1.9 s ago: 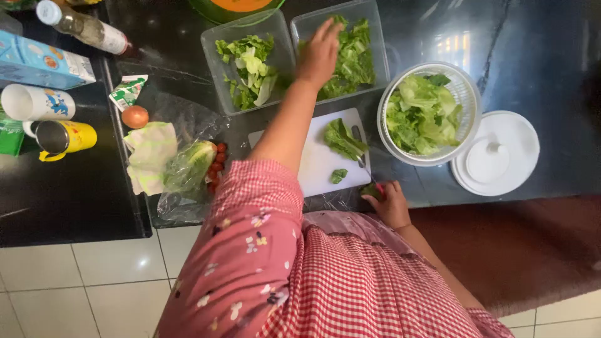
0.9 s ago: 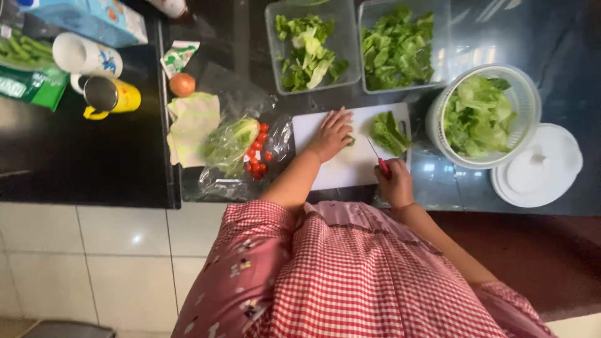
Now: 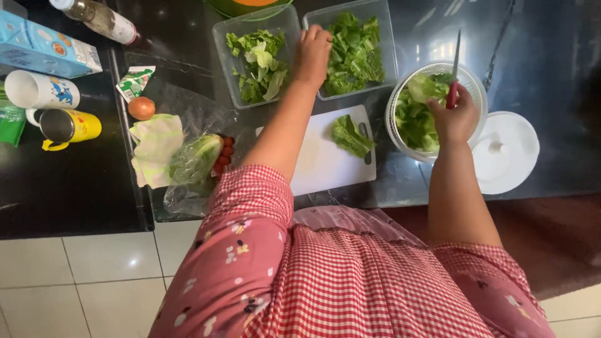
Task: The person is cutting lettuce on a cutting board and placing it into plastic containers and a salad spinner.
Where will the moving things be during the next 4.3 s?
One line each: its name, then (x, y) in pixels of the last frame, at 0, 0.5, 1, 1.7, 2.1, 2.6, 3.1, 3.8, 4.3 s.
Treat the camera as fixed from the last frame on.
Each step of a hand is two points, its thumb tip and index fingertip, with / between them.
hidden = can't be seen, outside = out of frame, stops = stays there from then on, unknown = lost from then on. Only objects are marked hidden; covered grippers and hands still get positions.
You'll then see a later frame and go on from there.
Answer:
red-handled knife: (454, 75) (444, 96) (321, 113) (289, 144) (305, 137) (303, 169) (321, 177) (307, 168) (317, 162)
pale frilly lettuce leaf: (424, 91) (393, 112) (293, 148) (269, 160) (293, 157) (291, 155) (294, 157) (274, 141) (271, 157)
left hand: (328, 46)/(330, 39) (350, 139)/(346, 106) (286, 157)/(270, 139) (267, 164)/(251, 151) (279, 166)/(274, 155) (275, 169)/(275, 164) (268, 167)/(267, 162) (259, 179)/(258, 170) (287, 192)/(286, 189)
right hand: (432, 98)/(453, 87) (415, 118)/(420, 113) (313, 149)/(318, 141) (282, 175)/(288, 159) (306, 157)/(309, 147) (317, 184)/(303, 166) (340, 191)/(325, 177) (322, 182)/(311, 168) (316, 182)/(321, 169)

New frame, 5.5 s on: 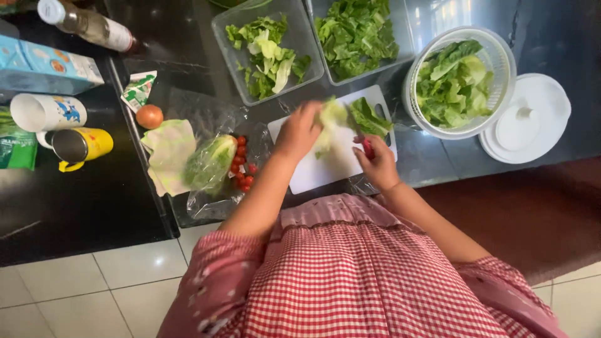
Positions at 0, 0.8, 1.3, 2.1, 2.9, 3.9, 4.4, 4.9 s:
red-handled knife: (363, 139) (537, 118) (527, 111) (445, 46) (419, 51) (490, 64) (433, 51) (527, 45)
rounded green lettuce leaf: hidden (476, 49) outside (334, 117) (332, 139) (342, 138) stops
left hand: (318, 126)/(319, 110) (449, 92)/(466, 82) (465, 58)/(473, 2) (327, 124)/(326, 108) (325, 150)/(321, 125) (338, 95)/(344, 83) (296, 143)/(295, 135) (339, 127)/(342, 116)
right hand: (354, 149)/(358, 140) (507, 133)/(517, 130) (507, 128)/(516, 123) (430, 65)/(441, 60) (404, 87)/(415, 59) (466, 75)/(464, 71) (428, 67)/(433, 70) (482, 79)/(485, 81)

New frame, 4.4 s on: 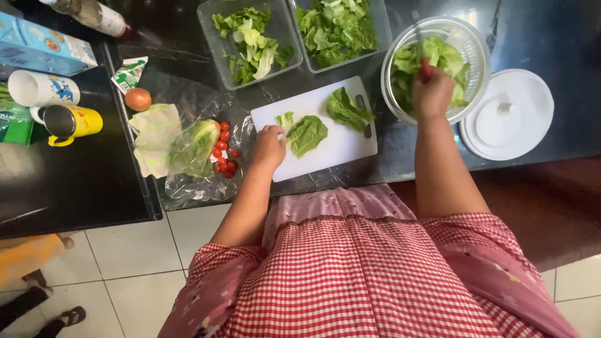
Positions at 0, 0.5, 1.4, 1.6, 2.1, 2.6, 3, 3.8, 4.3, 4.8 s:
red-handled knife: (422, 54) (505, 51) (451, 63) (441, 80) (449, 94) (347, 118) (338, 135) (332, 144) stops
long romaine lettuce leaf: hidden (456, 71) (310, 121) (310, 121) (310, 121) (302, 117) (307, 115) (299, 137) (308, 131) (300, 127)
dark green lettuce leaf: hidden hidden hidden (431, 94) (417, 106) (341, 106) stops
left hand: (283, 140)/(282, 132) (319, 126)/(323, 115) (310, 150)/(296, 123) (296, 143)/(291, 122) (318, 145)/(328, 137) (298, 141)/(288, 123) (306, 147)/(297, 116) (290, 156)/(295, 129) (303, 156)/(297, 126) (294, 145)/(291, 119)
right hand: (417, 69)/(422, 72) (462, 83)/(464, 85) (433, 94)/(446, 96) (427, 112)/(443, 103) (432, 116)/(433, 109) (348, 142)/(354, 135) (347, 149)/(347, 143) (346, 159)/(344, 152) (342, 157)/(340, 146) (343, 159)/(340, 147)

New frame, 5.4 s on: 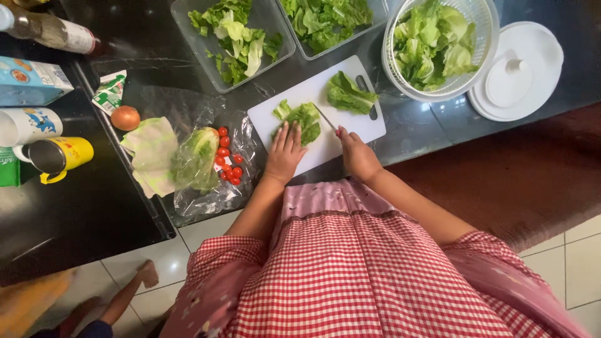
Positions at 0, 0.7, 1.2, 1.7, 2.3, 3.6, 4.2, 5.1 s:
red-handled knife: (330, 123) (321, 130) (340, 145) (327, 140) (326, 145) (313, 147) (347, 152) (356, 141)
rounded green lettuce leaf: (308, 130) (310, 117) (315, 124) (311, 123) (315, 125) (320, 129) (321, 126) (248, 15)
long romaine lettuce leaf: (304, 116) (305, 111) (308, 112) (311, 112) (314, 113) (318, 114) (319, 110) (233, 2)
left hand: (307, 148)/(300, 127) (299, 132)/(304, 121) (311, 143)/(306, 123) (296, 137)/(299, 131) (299, 146)/(304, 135) (295, 146)/(297, 141) (315, 142)/(299, 117) (262, 25)/(232, 5)
right hand: (344, 143)/(340, 128) (341, 157)/(331, 131) (349, 180)/(353, 150) (344, 164)/(338, 143) (343, 168)/(335, 146) (331, 171)/(321, 145) (358, 176)/(352, 160) (375, 162)/(366, 141)

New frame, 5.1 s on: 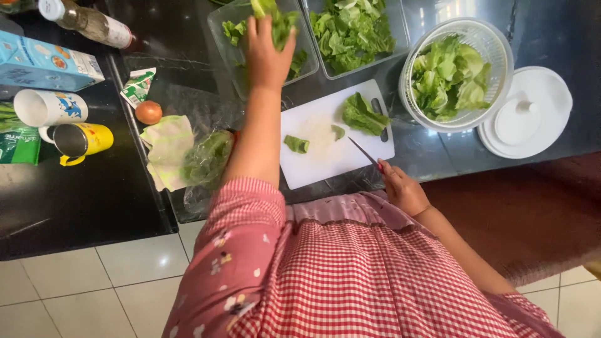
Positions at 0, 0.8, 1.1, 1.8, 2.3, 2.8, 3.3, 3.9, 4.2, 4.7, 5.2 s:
red-handled knife: (369, 157) (402, 142) (478, 123) (567, 103) (493, 92) (361, 140) (360, 146) (355, 145) (378, 163) (381, 155) (345, 136)
yellowish inner lettuce leaves: hidden (479, 90) (479, 90) (484, 79) (408, 83) (333, 128) (335, 128) (336, 121) (337, 120) (338, 128) (279, 35)
left hand: (294, 39)/(269, 18) (359, 46)/(368, 29) (394, 38)/(404, 27) (476, 76)/(493, 59) (397, 83)/(399, 79) (319, 134)/(317, 118) (323, 147)/(329, 140) (323, 147)/(329, 142) (322, 150)/(326, 145) (332, 147)/(337, 129) (281, 42)/(274, 30)
right hand: (385, 180)/(380, 159) (407, 165)/(406, 147) (461, 152)/(462, 144) (522, 137)/(525, 128) (457, 120)/(461, 115) (370, 151)/(369, 146) (374, 162)/(368, 144) (368, 161)/(358, 141) (388, 185)/(385, 163) (392, 175)/(388, 160) (335, 98)/(332, 84)

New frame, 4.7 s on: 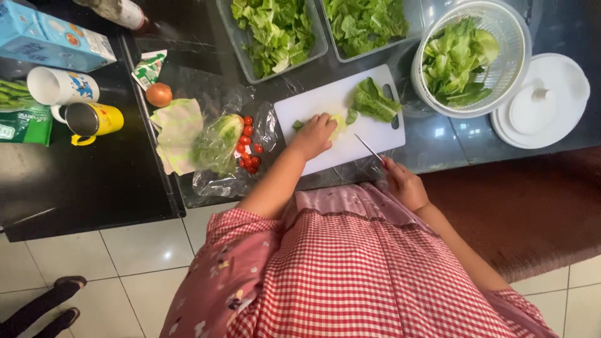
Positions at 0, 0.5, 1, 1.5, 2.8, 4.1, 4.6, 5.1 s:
red-handled knife: (374, 153) (340, 141) stops
yellowish inner lettuce leaves: (335, 125) (277, 29) (288, 26) (292, 32) (291, 21) (267, 11) stops
light green lettuce leaf: (485, 47) (485, 47) (485, 47) (485, 47) (485, 47) (485, 47) (485, 47) (506, 47)
left hand: (328, 144)/(333, 126) (277, 36)/(271, 23) (286, 25)/(280, 18) (288, 29)/(283, 19) (257, 14)/outside (299, 130)/(298, 122) (347, 8)/outside (423, 60)/(438, 48)
right hand: (387, 174)/(383, 158) (330, 95)/(327, 80) (289, 40)/(290, 9) (293, 42)/(289, 10) (303, 4)/outside (343, 145)/(333, 136) (454, 72)/(453, 66) (512, 59)/(516, 46)

